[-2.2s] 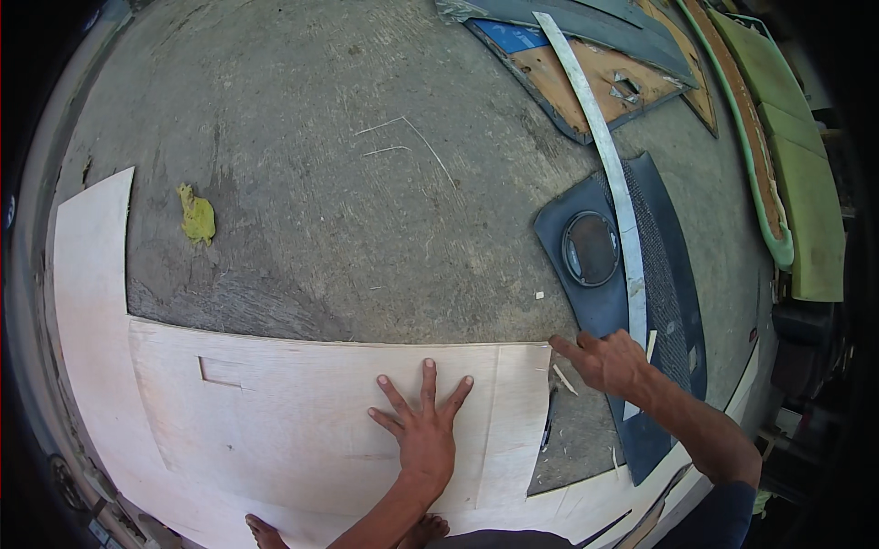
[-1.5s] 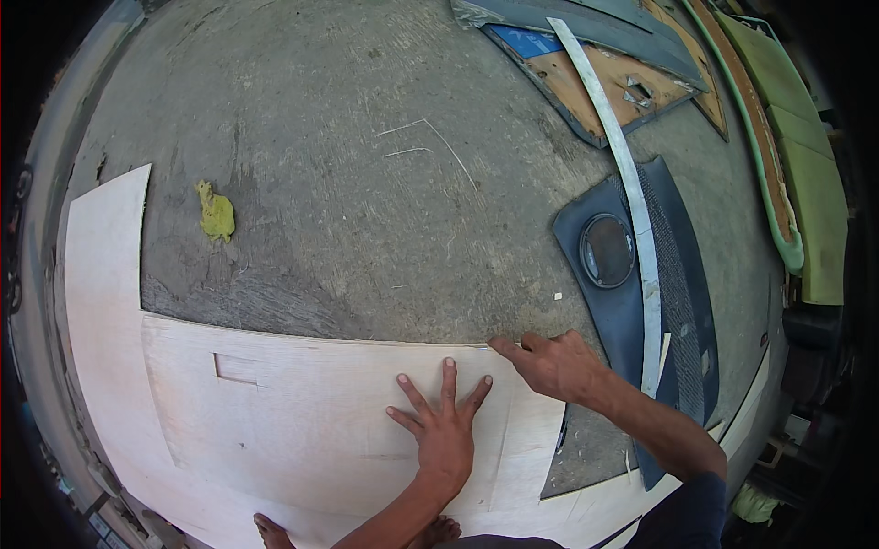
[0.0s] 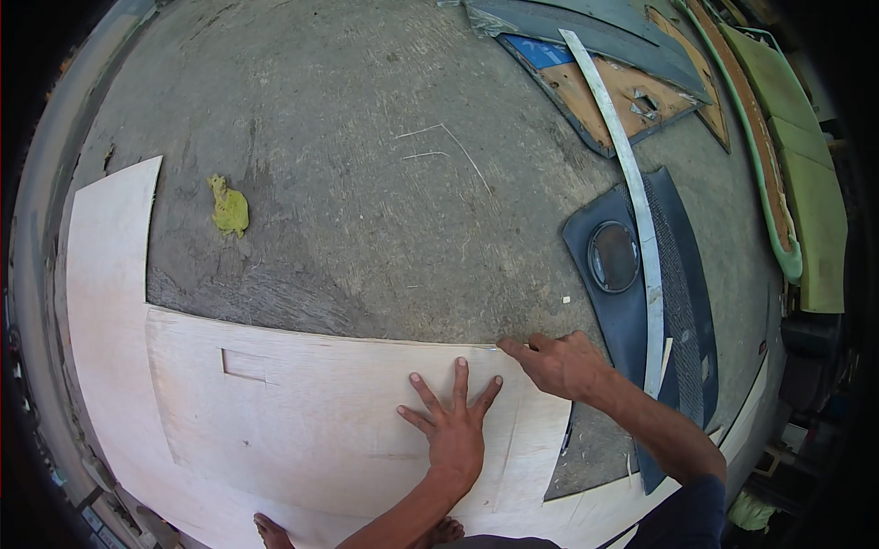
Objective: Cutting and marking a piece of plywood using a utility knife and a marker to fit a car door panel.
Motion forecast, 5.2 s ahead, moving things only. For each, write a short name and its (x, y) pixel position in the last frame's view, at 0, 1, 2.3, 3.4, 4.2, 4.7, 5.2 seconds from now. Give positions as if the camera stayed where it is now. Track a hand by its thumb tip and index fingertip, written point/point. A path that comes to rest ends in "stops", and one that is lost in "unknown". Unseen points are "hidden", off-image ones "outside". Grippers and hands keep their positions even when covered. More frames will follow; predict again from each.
yellow utility knife: (508, 346) (626, 359) (494, 445) (191, 283) (183, 338) (150, 384) (178, 416)
left hand: (463, 421)/(496, 381) (459, 420)/(492, 376) (265, 443)/(237, 379) (274, 457)/(253, 403) (278, 453)/(250, 397) (282, 448)/(254, 399) (285, 435)/(256, 388)
right hand: (530, 363)/(506, 341) (634, 373)/(625, 355) (484, 448)/(489, 434) (188, 292)/(193, 280) (180, 346)/(183, 327) (150, 392)/(150, 375) (176, 418)/(177, 408)

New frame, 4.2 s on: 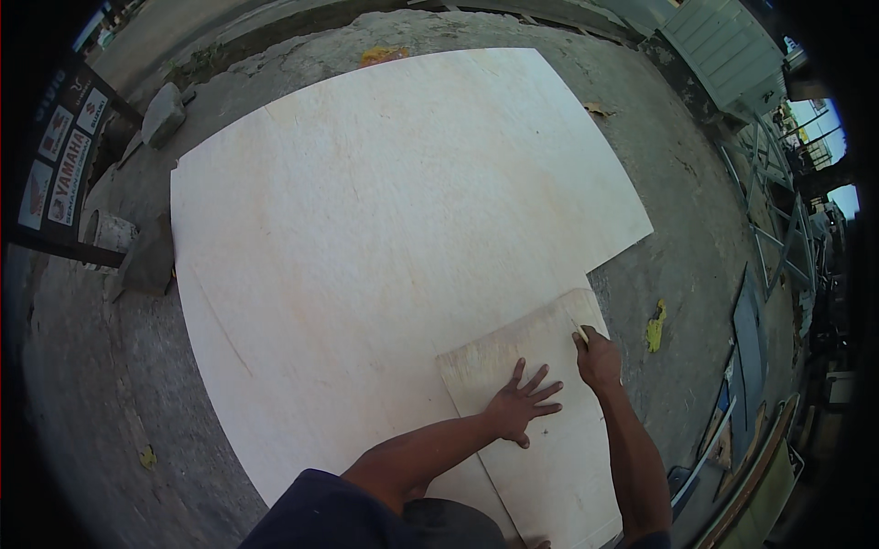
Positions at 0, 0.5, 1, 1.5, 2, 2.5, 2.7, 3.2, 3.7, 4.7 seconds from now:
yellow utility knife: (582, 334) (535, 311) (483, 337) (462, 337) (456, 337) (456, 340) (465, 338) (506, 318) (542, 301) (581, 283)
left hand: (523, 448)/(559, 406) (526, 447)/(560, 409) (529, 440)/(562, 404) (510, 402)/(477, 366) (525, 344)/(460, 354) stops
right hand: (578, 335)/(586, 327) (541, 322)/(543, 308) (493, 342)/(490, 332) (478, 339)/(469, 327) (474, 339)/(467, 330) (476, 337)/(470, 327) (485, 334)/(481, 326) (524, 314)/(519, 308) (558, 298)/(552, 292) (596, 280)/(591, 275)

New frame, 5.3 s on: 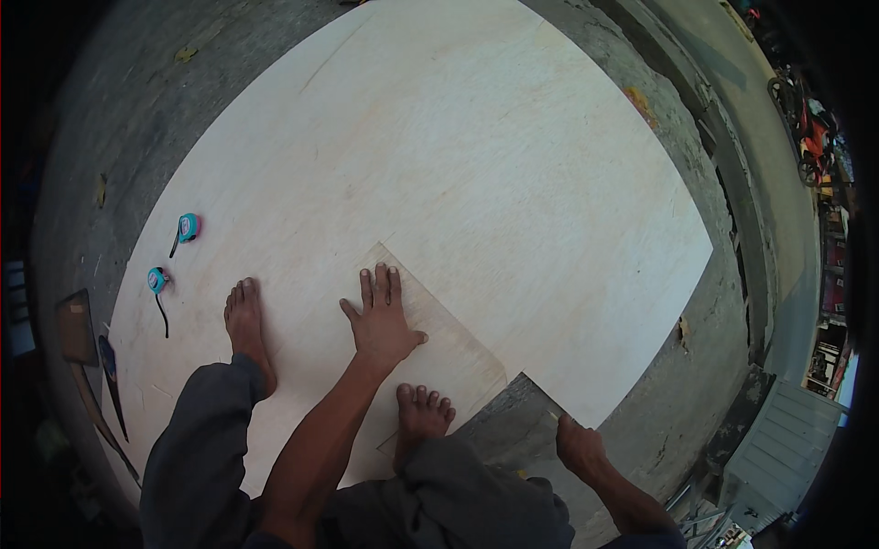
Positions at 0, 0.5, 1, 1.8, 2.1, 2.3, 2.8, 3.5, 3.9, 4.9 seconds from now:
yellow utility knife: (556, 416) (403, 264) (405, 261) (420, 282) (444, 307) (454, 319) (508, 372) (548, 408) (416, 279) (500, 358)
right hand: (555, 426)/(558, 418) (416, 282)/(426, 276) (415, 279)/(424, 272) (427, 297)/(434, 291) (455, 326)/(458, 317) (465, 336)/(470, 329) (517, 389)/(520, 383) (553, 424)/(558, 418) (425, 298)/(435, 293) (506, 374)/(510, 369)

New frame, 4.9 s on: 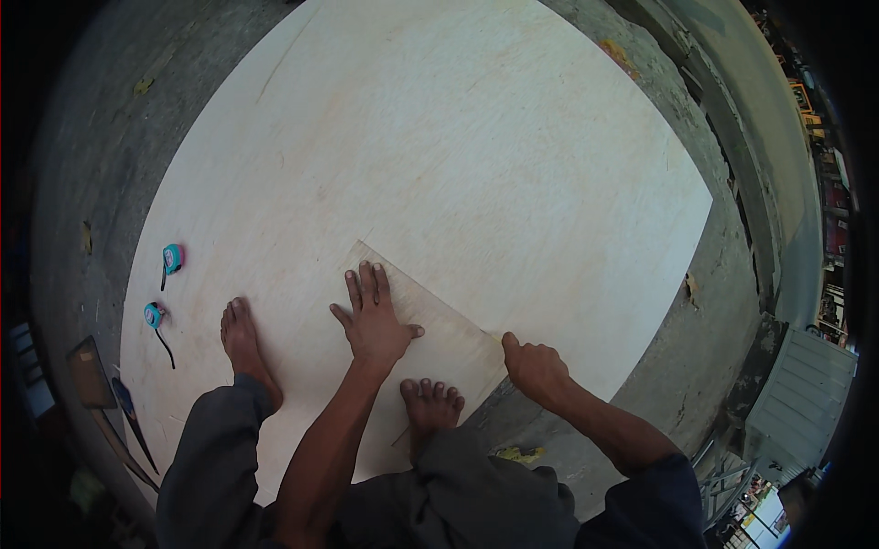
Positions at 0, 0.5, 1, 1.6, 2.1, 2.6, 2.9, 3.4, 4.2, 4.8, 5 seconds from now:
yellow utility knife: (503, 339) (537, 376) (502, 365) (508, 373) (507, 366) (507, 368) (511, 385) (505, 368) (514, 380) (506, 366) (522, 391)
left hand: (420, 331)/(373, 266) (409, 330)/(365, 266) (463, 390)/(466, 329) unknown
right hand: (511, 355)/(514, 349) (542, 395)/(547, 391) (503, 383)/(511, 381) (515, 394)/(519, 387) (510, 388)/(514, 383) (514, 390)/(518, 385) (511, 405)/(519, 401) (506, 386)/(513, 383) (513, 407)/(519, 404) (511, 389)/(516, 385) (518, 402)/(524, 400)

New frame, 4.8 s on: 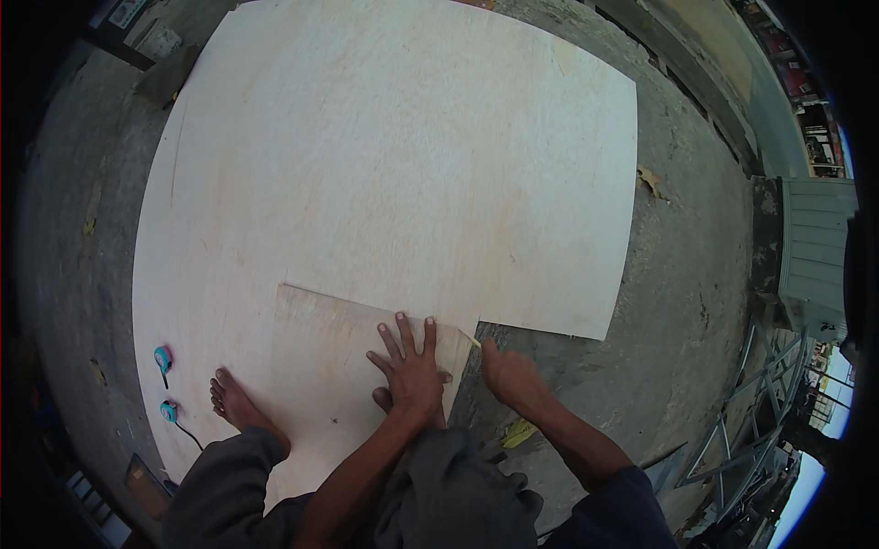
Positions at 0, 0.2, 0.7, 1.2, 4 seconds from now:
yellow utility knife: (478, 344) (504, 363) (478, 346) (479, 346) (298, 289)
right hand: (491, 365)/(496, 359) (504, 376)/(511, 371) (487, 359)/(494, 355) (486, 363)/(494, 358) (306, 300)/(310, 290)

